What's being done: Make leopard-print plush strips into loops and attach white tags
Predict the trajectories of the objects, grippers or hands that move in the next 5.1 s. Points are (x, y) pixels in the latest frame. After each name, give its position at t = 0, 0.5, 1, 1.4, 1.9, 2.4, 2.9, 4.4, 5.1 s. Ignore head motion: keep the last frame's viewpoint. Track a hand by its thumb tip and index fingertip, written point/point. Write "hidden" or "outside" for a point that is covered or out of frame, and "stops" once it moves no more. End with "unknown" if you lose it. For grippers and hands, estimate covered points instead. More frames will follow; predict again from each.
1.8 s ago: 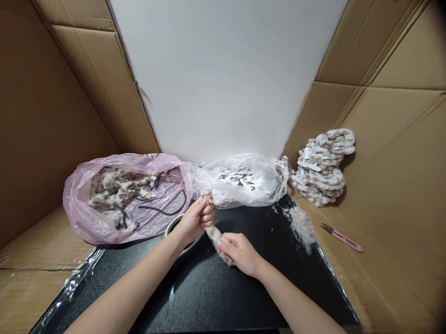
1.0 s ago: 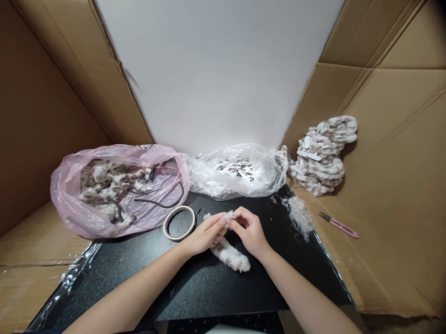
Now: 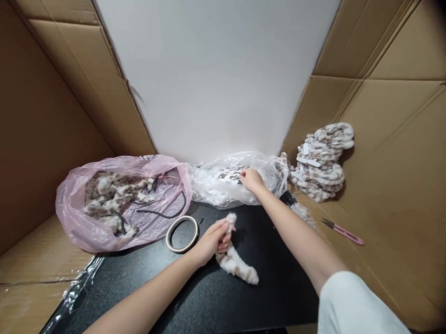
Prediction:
leopard-print plush strip: (233, 259) (233, 261) (232, 263) (236, 265) (237, 268) (238, 269) (237, 268) stops
white tag: hidden hidden (243, 166) (237, 227) (243, 228) (243, 230) (247, 226) hidden hidden
left hand: (233, 224)/(234, 230) (229, 221)/(228, 229) (230, 221)/(225, 232) (229, 220)/(226, 232) (231, 223)/(227, 237) (233, 223)/(230, 236) (231, 222)/(227, 235) (237, 226)/(235, 233) (233, 222)/(229, 230)
right hand: (241, 177)/(239, 179) (237, 183)/(235, 182) (243, 167)/(242, 171) (242, 216)/(247, 222) (233, 228)/(233, 228) (229, 231)/(230, 229) (235, 226)/(235, 224) (244, 214)/(236, 211) (244, 219)/(234, 216)

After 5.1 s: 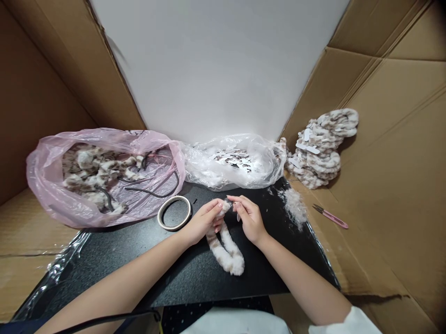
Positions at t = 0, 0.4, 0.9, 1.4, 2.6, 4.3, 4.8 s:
leopard-print plush strip: (225, 248) (213, 244) (197, 231) (173, 205) (206, 240) (200, 251) (199, 250)
left hand: (226, 203)/(222, 211) (209, 185)/(207, 201) (197, 170)/(199, 190) (57, 132)/(98, 153) (225, 199)/(216, 211) (230, 214)/(228, 216) (230, 215)/(228, 217)
right hand: (237, 201)/(227, 198) (207, 225)/(210, 215) (191, 241)/(193, 236) (222, 224)/(224, 230) (250, 197)/(245, 195) unknown

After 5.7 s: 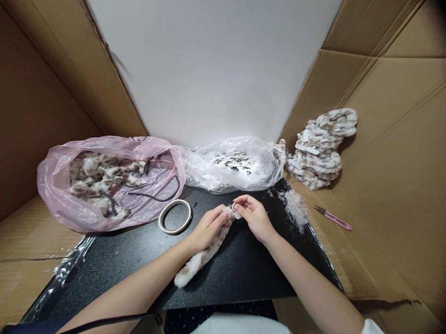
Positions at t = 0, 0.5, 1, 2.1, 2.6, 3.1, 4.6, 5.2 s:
leopard-print plush strip: (201, 256) (201, 256) (201, 256) (210, 253) (209, 249) (207, 250) (203, 248) (207, 244)
white tag: (236, 214) (231, 221) (229, 213) (227, 208) (224, 204) (224, 205) hidden hidden
right hand: (234, 207)/(235, 204) (228, 214)/(225, 209) (230, 214)/(231, 215) (226, 224)/(224, 226) outside (246, 276)/(228, 270) outside/(234, 318) outside/(323, 282)

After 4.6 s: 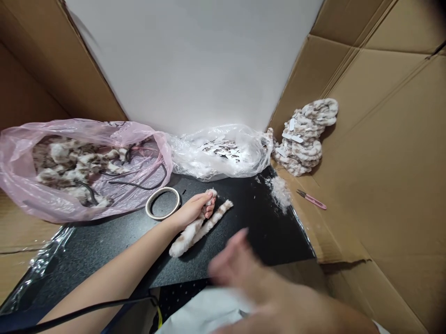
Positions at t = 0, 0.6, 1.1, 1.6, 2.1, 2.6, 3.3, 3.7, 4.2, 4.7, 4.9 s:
leopard-print plush strip: (193, 230) (197, 227) (192, 224) (191, 221) (191, 222) (190, 221) (199, 244) (196, 247) (192, 235) (194, 236) (201, 225)
white tag: hidden hidden hidden hidden hidden hidden hidden (215, 224) (196, 215) (201, 215) (213, 205)
left hand: (217, 192)/(212, 204) (217, 190)/(212, 200) (199, 182)/(198, 195) (196, 181)/(195, 193) (195, 181)/(195, 193) (196, 182)/(195, 194) (219, 220)/(216, 220) (205, 228)/(208, 227) (189, 223)/(192, 221) (197, 223)/(198, 219) (208, 213)/(207, 210)
right hand: (239, 333)/(222, 284) (314, 292)/(299, 248) (280, 303)/(280, 284) unknown

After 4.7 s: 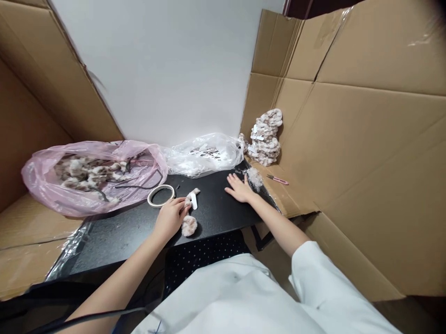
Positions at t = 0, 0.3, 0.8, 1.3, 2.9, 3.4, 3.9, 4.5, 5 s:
leopard-print plush strip: (190, 218) (195, 210) (200, 201) (193, 205) hidden (183, 209) (186, 204) (189, 202) (187, 212)
white tag: (194, 201) (203, 195) (204, 187) (207, 185) hidden (204, 185) (203, 184) (201, 183) hidden
left hand: (191, 206)/(192, 206) (199, 199)/(198, 200) (202, 187)/(202, 191) (203, 185)/(206, 194) unknown
right hand: (223, 188)/(224, 177) (218, 208)/(213, 190) (211, 187)/(207, 178) (204, 186)/(199, 183) (204, 170)/(192, 167) unknown

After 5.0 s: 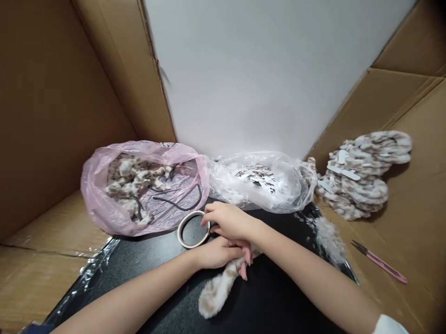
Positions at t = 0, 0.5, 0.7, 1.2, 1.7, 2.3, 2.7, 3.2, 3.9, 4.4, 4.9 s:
leopard-print plush strip: (223, 282) (219, 267) (217, 261) (227, 267) (225, 268) (223, 272) (228, 262) (226, 260) (225, 262) (220, 258) (217, 261)
white tape roll: (194, 229) (245, 220) (255, 237) (247, 230) (248, 236) (246, 235) (247, 227) (242, 225) (243, 230) (244, 234) (239, 226)
piece of white tape: hidden hidden hidden hidden hidden hidden (262, 235) (266, 252) hidden hidden hidden
left hand: (251, 254)/(251, 265) (233, 234)/(242, 234) (229, 222)/(240, 219) (245, 245)/(242, 255) (246, 248)/(235, 260) (246, 247)/(233, 258) (244, 240)/(241, 250) (238, 236)/(236, 244) (242, 235)/(231, 248) (247, 237)/(229, 249) (242, 230)/(225, 240)
right hand: (211, 230)/(202, 229) (255, 220)/(249, 221) (262, 238)/(255, 235) (255, 235)/(258, 235) (258, 245)/(263, 252) (257, 240)/(258, 243) (269, 231)/(272, 239) (291, 266)/(301, 282) (240, 238)/(251, 237) (248, 237)/(256, 245) (254, 249)/(251, 254)

